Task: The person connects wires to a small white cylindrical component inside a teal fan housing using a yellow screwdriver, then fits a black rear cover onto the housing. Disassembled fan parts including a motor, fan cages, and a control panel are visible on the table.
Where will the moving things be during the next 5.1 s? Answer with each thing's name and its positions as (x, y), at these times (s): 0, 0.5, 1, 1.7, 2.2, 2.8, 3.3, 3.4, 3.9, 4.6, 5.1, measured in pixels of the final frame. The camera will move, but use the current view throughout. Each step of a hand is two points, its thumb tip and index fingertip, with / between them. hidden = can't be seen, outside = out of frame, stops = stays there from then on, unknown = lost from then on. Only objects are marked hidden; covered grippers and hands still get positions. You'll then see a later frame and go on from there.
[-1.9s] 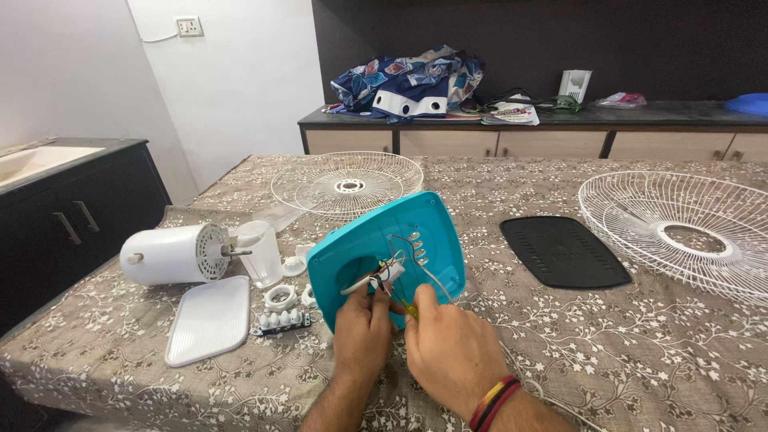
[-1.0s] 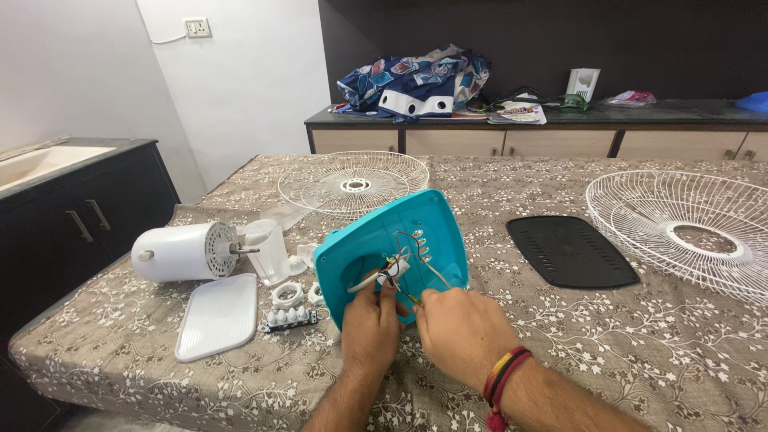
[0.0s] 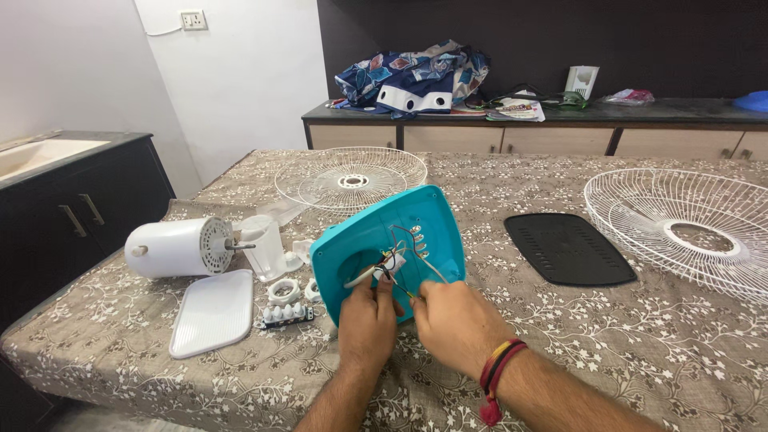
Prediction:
yellow screwdriver: (413, 298) (414, 296) (410, 296) (410, 293) (410, 292) (405, 290) (403, 285) (401, 284) (409, 275) (419, 273) hidden
small white cylindrical capacitor with wires: (390, 264) (390, 263) (389, 263) (389, 262) (388, 263) (389, 263) (388, 261) (388, 262) (394, 265) (405, 258) (420, 263)
left hand: (385, 273)/(390, 279) (385, 273)/(392, 283) (384, 274)/(390, 283) (384, 273)/(391, 287) (385, 274)/(384, 276) (384, 274)/(385, 278) (383, 272)/(386, 276) (384, 273)/(386, 282) (377, 294)/(367, 289) (345, 277)/(339, 259) (352, 282)/(348, 265)
right hand: (415, 301)/(427, 309) (417, 305)/(426, 307) (412, 298)/(423, 310) (414, 298)/(417, 298) (411, 293)/(412, 301) (421, 304)/(423, 307) (414, 292)/(418, 288) (414, 296)/(416, 289) (410, 292)/(410, 268) (426, 292)/(430, 295) (421, 283)/(425, 291)

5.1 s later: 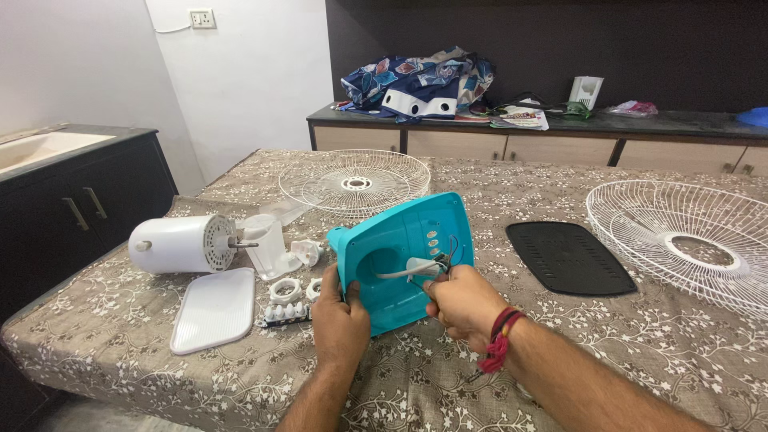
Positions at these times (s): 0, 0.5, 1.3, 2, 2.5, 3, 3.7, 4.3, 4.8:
right hand: (423, 288)/(426, 296) (435, 295)/(438, 291) (432, 291)/(440, 284) (427, 288)/(432, 280) (437, 290)/(433, 287) (435, 291)/(426, 280) (435, 292)/(430, 280) (428, 293)/(436, 282) (426, 293)/(432, 289)

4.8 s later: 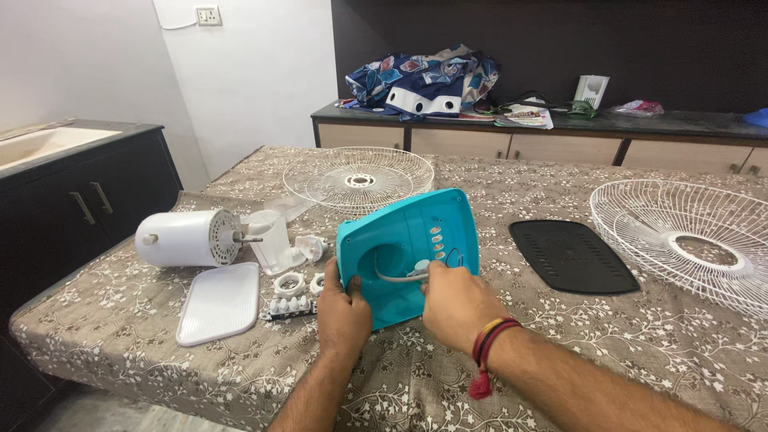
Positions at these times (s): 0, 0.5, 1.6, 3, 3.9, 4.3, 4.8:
teal fan base housing: (408, 258) (407, 256) (407, 258) (411, 259) (412, 261) (419, 259) (443, 259)
yellow screwdriver: hidden hidden hidden (481, 273) (464, 270) (514, 280) (494, 294)
small white cylindrical capacitor with wires: (422, 270) (423, 266) (424, 264) (432, 275) (435, 277) (468, 275) (468, 275)
left hand: (355, 278)/(346, 256) (354, 278)/(347, 257) (354, 278)/(347, 258) (360, 274)/(346, 256) (360, 275)/(347, 255) (367, 300)/(346, 260) (391, 296)/(374, 254)
right hand: (428, 288)/(434, 284) (429, 286)/(431, 284) (432, 281)/(434, 282) (447, 299)/(462, 262) (431, 305)/(437, 255) (488, 280)/(492, 283) (474, 308)/(475, 302)

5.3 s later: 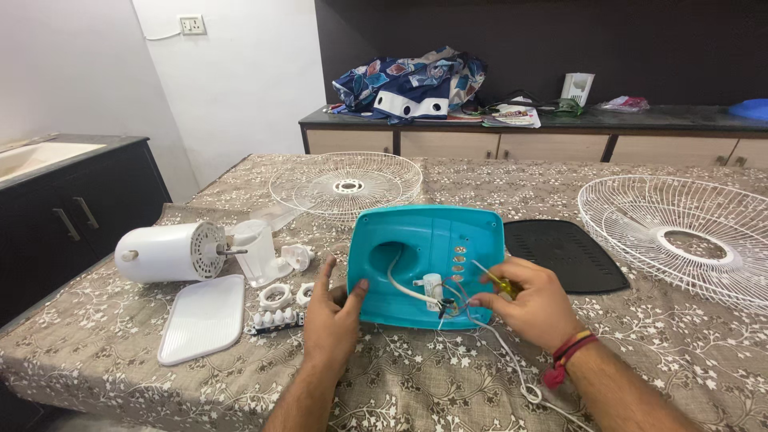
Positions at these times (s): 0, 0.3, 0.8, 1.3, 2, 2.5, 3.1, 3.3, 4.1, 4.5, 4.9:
yellow screwdriver: (500, 284) (502, 295) (500, 300) (529, 267) (513, 304) (556, 244) (441, 280) (425, 322) (461, 296) (445, 307) (463, 313)
small white cylindrical capacitor with wires: (433, 292) (433, 292) (433, 292) (433, 292) (433, 292) (433, 292) (433, 292) (433, 292) (433, 292) (448, 280) (448, 283)
white power cord: (515, 358) (515, 358) (515, 358) (552, 329) (501, 306) (509, 248) (423, 297) (391, 309) (359, 308) (365, 329) (366, 332)
left hand: (363, 283)/(330, 259) (371, 292)/(360, 270) (385, 305)/(367, 268) (374, 282)/(339, 258) (438, 277)/(438, 272) (451, 290)/(434, 259) (371, 253)/(387, 264) (387, 268)/(379, 272) (350, 276)/(355, 278) (371, 286)/(361, 258) (371, 292)/(367, 266)
right hand: (474, 304)/(487, 286) (470, 330)/(490, 286) (482, 308)/(490, 307) (505, 278)/(509, 279) (499, 334)/(495, 309) (526, 254)/(533, 262) (421, 288)/(430, 287) (406, 340)/(415, 328) (441, 303)/(445, 290) (433, 313)/(435, 299) (448, 318)/(443, 301)

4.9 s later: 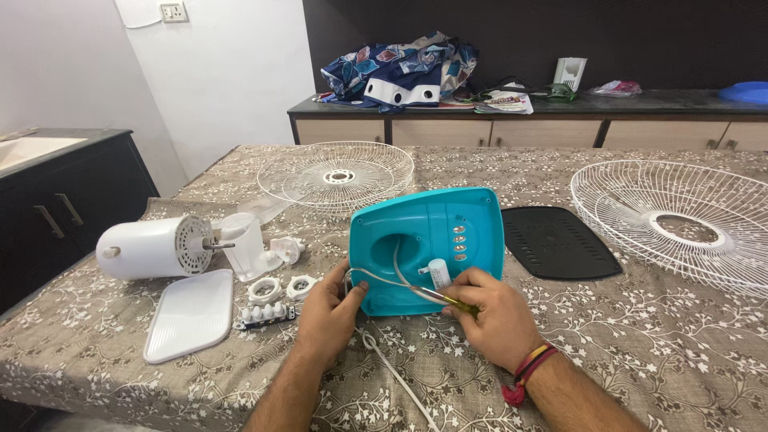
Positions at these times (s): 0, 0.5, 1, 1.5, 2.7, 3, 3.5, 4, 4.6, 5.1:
yellow screwdriver: (457, 305) (459, 288) (457, 305) (481, 293) (507, 275) (543, 289) (616, 315) stops
black vented cover plate: (557, 242) (557, 242) (557, 242) (557, 242) (557, 242) (557, 242) (557, 242) (549, 252) (545, 252) (549, 216)
white power cord: (356, 326) (356, 328) (358, 327) (358, 326) (361, 327) (361, 329) (361, 328) (360, 329) (368, 351) (368, 351)
left hand: (363, 286)/(359, 259) (365, 288)/(370, 265) (361, 286)/(361, 259) (363, 284)/(361, 258) (367, 286)/(358, 256) (359, 280)/(356, 262) (356, 277)/(354, 260) (354, 279)/(353, 263) (358, 286)/(338, 240) (367, 290)/(359, 246)
right hand: (442, 310)/(437, 293) (451, 292)/(467, 274) (444, 301)/(447, 281) (453, 298)/(451, 291) (506, 275)/(500, 288) (565, 296)/(564, 295) (520, 282)/(528, 279) (533, 267)/(556, 262) (540, 284)/(592, 245) (560, 227)/(567, 205)

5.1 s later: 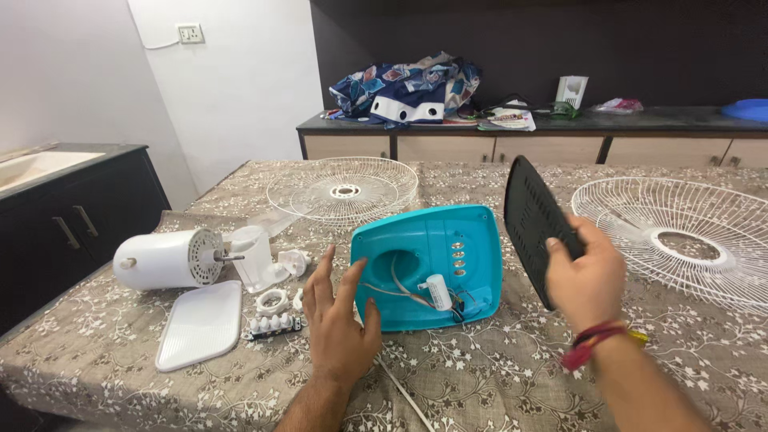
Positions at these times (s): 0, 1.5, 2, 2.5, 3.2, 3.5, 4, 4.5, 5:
black vented cover plate: (541, 232) (422, 243) (432, 269) (437, 264) (438, 262) (445, 254) (429, 270) (426, 279) (425, 289)
left hand: (367, 303)/(360, 260) (389, 290)/(381, 281) (359, 302)/(358, 298) (364, 299)/(360, 284) (380, 296)/(377, 287) (361, 308)/(351, 316) (350, 315)/(348, 280) stops
right hand: (555, 242)/(562, 220) (470, 293)/(531, 247) (496, 290)/(505, 263) (495, 287)/(521, 247) (506, 283)/(516, 259) (502, 283)/(506, 263) (498, 270)/(503, 236) (492, 261)/(495, 229) (490, 256)/(494, 243)

